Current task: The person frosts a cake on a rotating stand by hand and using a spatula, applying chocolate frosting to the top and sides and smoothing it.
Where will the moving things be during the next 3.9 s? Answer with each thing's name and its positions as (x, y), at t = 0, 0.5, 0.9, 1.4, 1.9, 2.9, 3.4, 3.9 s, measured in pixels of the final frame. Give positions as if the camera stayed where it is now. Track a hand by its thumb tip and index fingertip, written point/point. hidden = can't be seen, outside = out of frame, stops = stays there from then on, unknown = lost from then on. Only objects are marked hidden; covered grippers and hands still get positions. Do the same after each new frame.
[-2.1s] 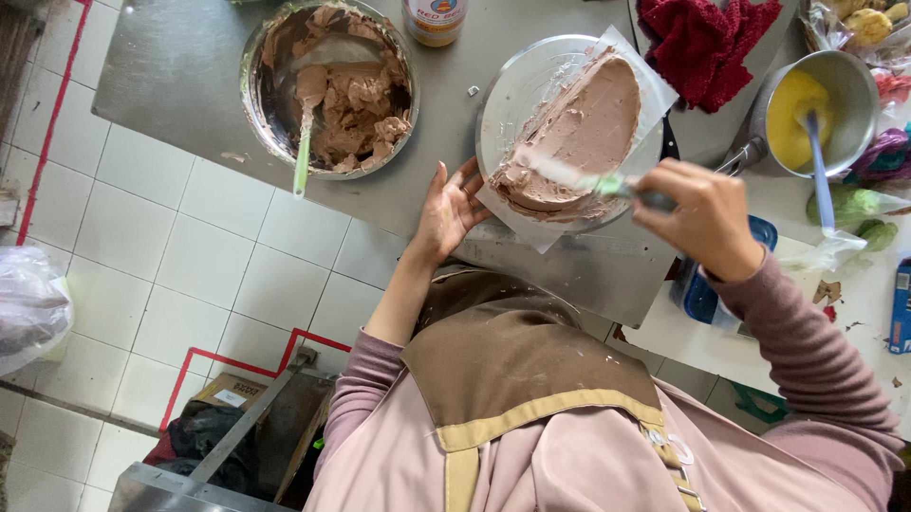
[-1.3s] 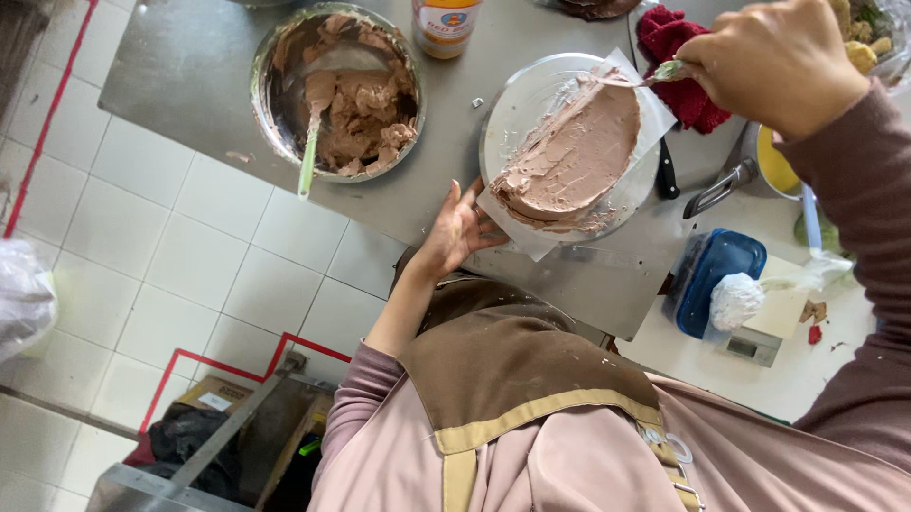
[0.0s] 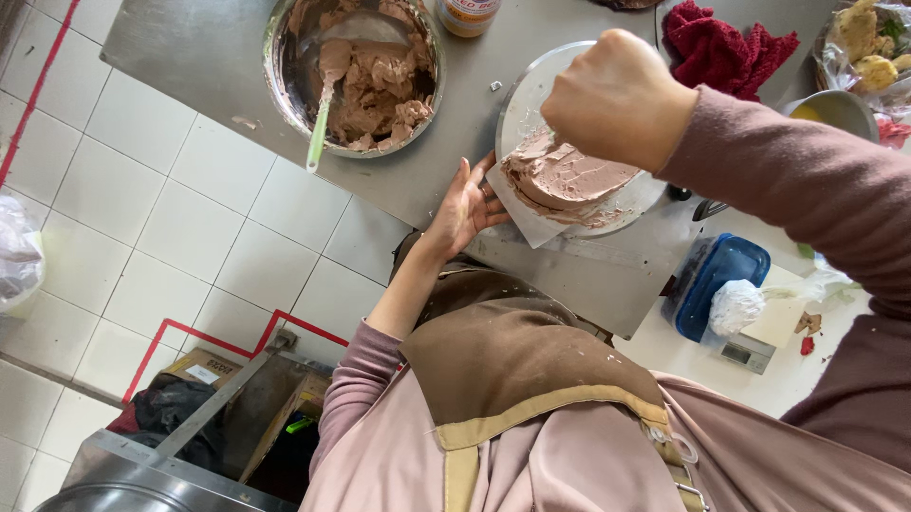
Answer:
half-round chocolate frosted cake on paper: (578, 159) (601, 134) (597, 139) (595, 142) (592, 147) (585, 135) (573, 120) (583, 121)
left hand: (460, 158)/(496, 153) (459, 157)/(495, 151) (457, 156)/(495, 150) (453, 147)/(493, 141) (453, 155)/(485, 149) (452, 138)/(489, 141) (467, 133)/(500, 145) (447, 127)/(482, 125)
right hand: (575, 128)/(595, 122) (540, 168)/(560, 157) (540, 180)/(548, 164) (553, 181)/(563, 167) (530, 155)/(551, 137) (587, 163)/(602, 155) (602, 169)/(621, 165) (626, 197)/(647, 200)

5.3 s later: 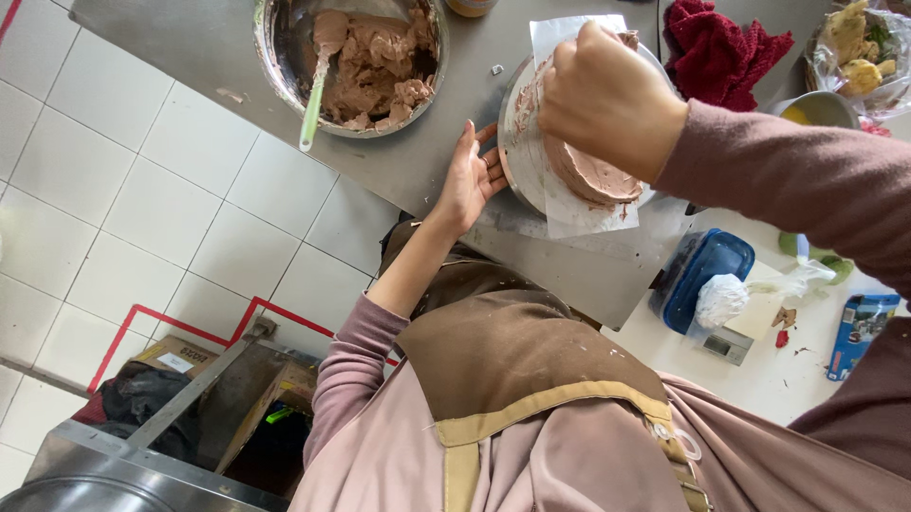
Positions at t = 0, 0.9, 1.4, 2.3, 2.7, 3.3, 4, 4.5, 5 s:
half-round chocolate frosted cake on paper: (591, 128) (590, 118) (591, 125) (603, 107) (607, 110) (607, 114) (611, 114) (589, 133) (591, 132)
left hand: (466, 125)/(500, 124) (456, 119)/(491, 116) (468, 133)/(501, 130) (455, 117)/(485, 113) (471, 122)/(502, 129) (463, 120)/(490, 122) (473, 130)/(500, 132) (473, 137)/(507, 136) (482, 141)/(517, 143)
right hand: (587, 109)/(604, 109) (600, 161)/(622, 157) (606, 125)/(625, 137) (601, 185)/(610, 183) (599, 201)/(615, 197) (600, 206)/(616, 200) (599, 199)/(624, 198) (606, 102)/(616, 85) (620, 91)/(633, 90)

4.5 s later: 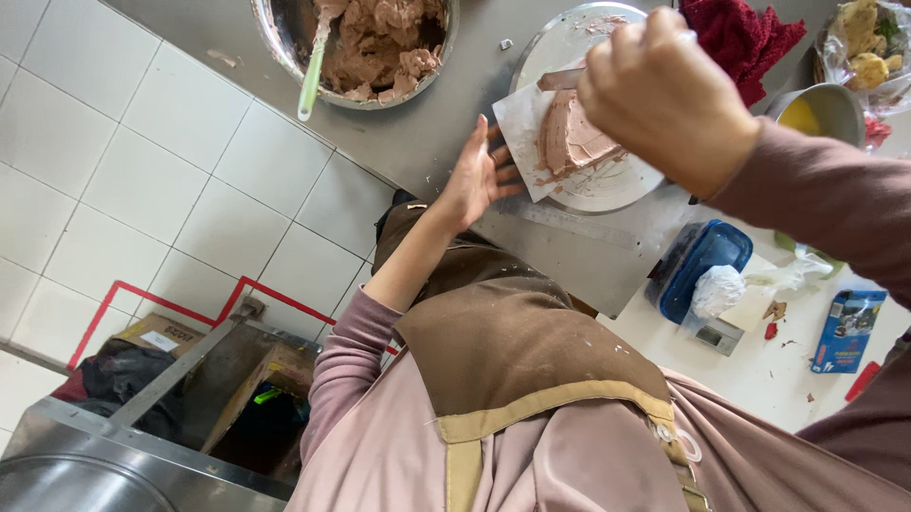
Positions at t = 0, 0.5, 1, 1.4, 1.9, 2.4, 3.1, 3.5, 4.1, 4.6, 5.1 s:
round metal cake turntable: (601, 108) (602, 107) (601, 109) (603, 109) (603, 109) (598, 107) (594, 112) (593, 118) (594, 124) stops
half-round chocolate frosted cake on paper: (598, 121) (602, 120) (624, 100) (625, 102) (625, 102) (622, 101) (597, 129) (596, 127) (600, 118) (599, 108) (591, 117)
offset spatula with light blue handle: (581, 77) hidden hidden hidden hidden hidden hidden hidden hidden (625, 8) (567, 24)
left hand: (479, 120)/(512, 121) (489, 125)/(523, 129) (486, 122)/(520, 126) (483, 118)/(518, 125) (482, 115)/(518, 118) (484, 119)/(521, 130) (487, 131)/(520, 138) (486, 134)/(520, 136) (504, 165)/(530, 177) (506, 170)/(532, 180) (467, 136)/(505, 151)
right hand: (623, 87)/(635, 70) (637, 76)/(651, 75) (592, 141)/(612, 131) (602, 134)/(617, 128) (591, 137)/(610, 133) (607, 124)/(621, 114) (614, 83)/(622, 82) (629, 61)/(624, 64) (643, 27)/(628, 21) (653, 8)/outside (657, 40)/(630, 2)

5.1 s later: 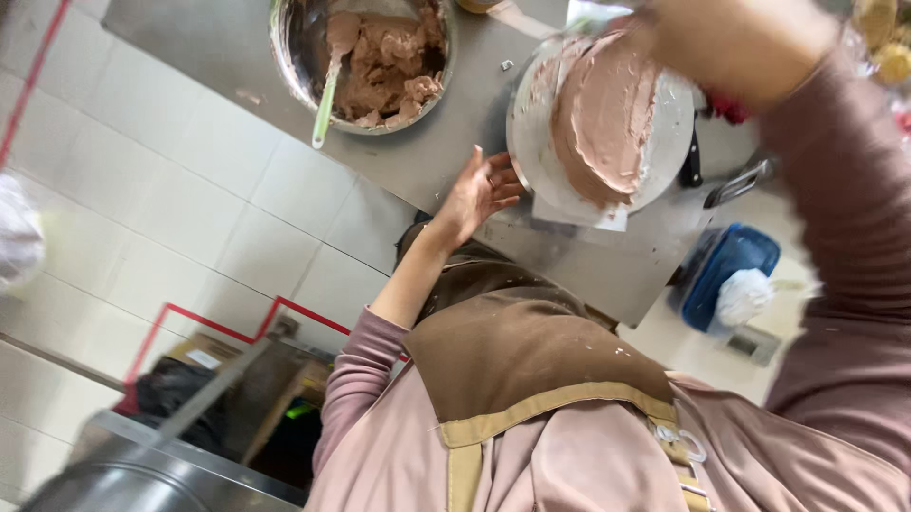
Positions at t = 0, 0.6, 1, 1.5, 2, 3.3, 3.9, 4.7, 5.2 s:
round metal cake turntable: (601, 125) (582, 146) stops
half-round chocolate frosted cake on paper: (604, 117) (591, 145) stops
offset spatula with light blue handle: (569, 28) (388, 116) (401, 153) stops
dark brown half-round crepe: hidden hidden outside outside outside outside outside (840, 119) (766, 131)
left hand: (477, 144)/(517, 155) (472, 185)/(493, 185) (440, 154)/(463, 151) (512, 118)/(507, 92) (554, 109)/(529, 64) outside outside (859, 122)/(864, 86) (739, 88)/(736, 61)
right hand: (657, 41)/(626, 5) (384, 126)/(395, 107) (484, 188)/(482, 134) outside outside outside outside (774, 158)/(814, 136) (781, 165)/(783, 156)

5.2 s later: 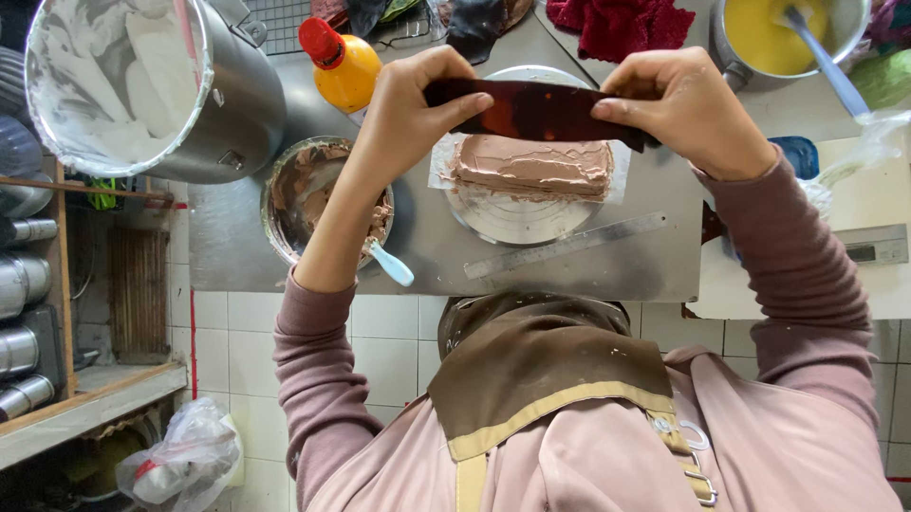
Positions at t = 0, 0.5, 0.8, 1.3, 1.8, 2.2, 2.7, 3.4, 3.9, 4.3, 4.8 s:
offset spatula with light blue handle: (374, 249) (374, 249) (374, 249) (374, 249) (374, 249) (374, 249) (374, 249) (374, 249) (374, 249) (374, 249) (392, 223)
dark brown half-round crepe: (535, 111) (536, 98) (545, 74) (531, 133) (540, 81) (534, 131) (531, 139) (535, 134) (521, 132) stops
left hand: (487, 99)/(471, 85) (468, 88)/(469, 80) (466, 74)/(465, 61) (463, 154)/(467, 143) (462, 92)/(466, 82) (459, 162)/(470, 150) (462, 173)/(468, 158) (526, 158)/(529, 104) (473, 134)/(464, 80) (296, 275)/(286, 272) (321, 271)/(326, 267)
right hand: (598, 112)/(599, 102) (617, 87)/(605, 74) (626, 65)/(613, 55) (612, 163)/(595, 148) (631, 78)/(618, 72) (611, 160)/(597, 147) (588, 191)/(580, 176) (534, 173)/(536, 113) (530, 172)/(530, 115) (416, 289)/(397, 255) (406, 247)/(396, 228)

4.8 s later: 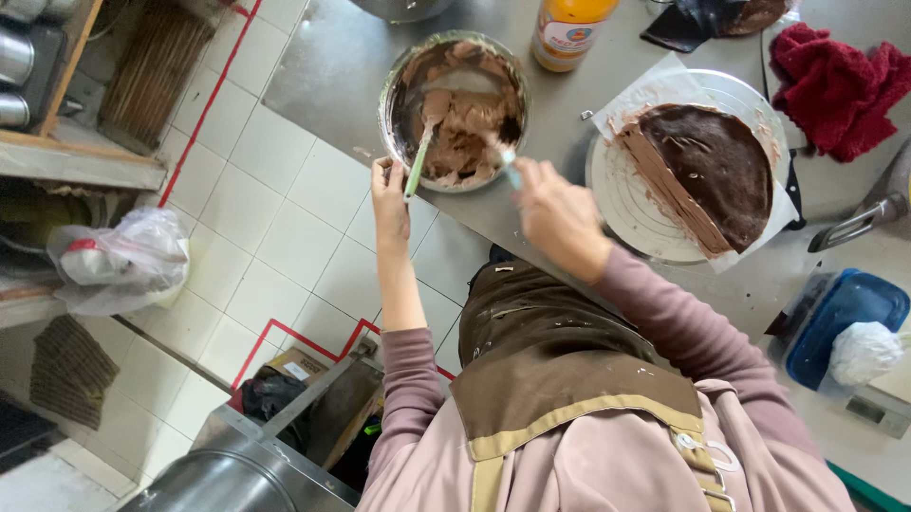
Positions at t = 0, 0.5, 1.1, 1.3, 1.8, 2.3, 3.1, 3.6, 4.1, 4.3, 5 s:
offset spatula with light blue handle: (507, 159) (515, 123) (524, 111) (524, 111) (524, 111) (524, 111) (524, 111) (524, 111) (542, 131) (526, 123) (751, 246)
silicone spatula with green handle: (424, 144) (424, 144) (463, 129) (488, 126) (542, 159) (511, 201) (777, 178) (755, 236) (510, 200) stops
metal bowl of chocolate frosting: (454, 112) (465, 135) (469, 132) (464, 131) (469, 133) (476, 135) (480, 140) (477, 137) (488, 127) (487, 119) (487, 119)
left hand: (395, 162)/(400, 161) (415, 194)/(416, 192) (436, 200)/(437, 185) (432, 200)/(436, 185) (432, 198)/(435, 193) (432, 199)/(434, 188) (433, 205)/(440, 195) (429, 202)/(436, 197) (404, 194)/(415, 185) (401, 193)/(409, 180) (590, 166)/(610, 165)
right hand: (523, 193)/(524, 168) (537, 147)/(532, 121) (483, 149)/(478, 134) (512, 132)/(508, 118) (580, 157)/(575, 158) (552, 202)/(541, 198) (760, 231)/(762, 226) (771, 286)/(769, 274) (560, 170)/(560, 143) (547, 152)/(547, 122) (746, 295)/(750, 270)

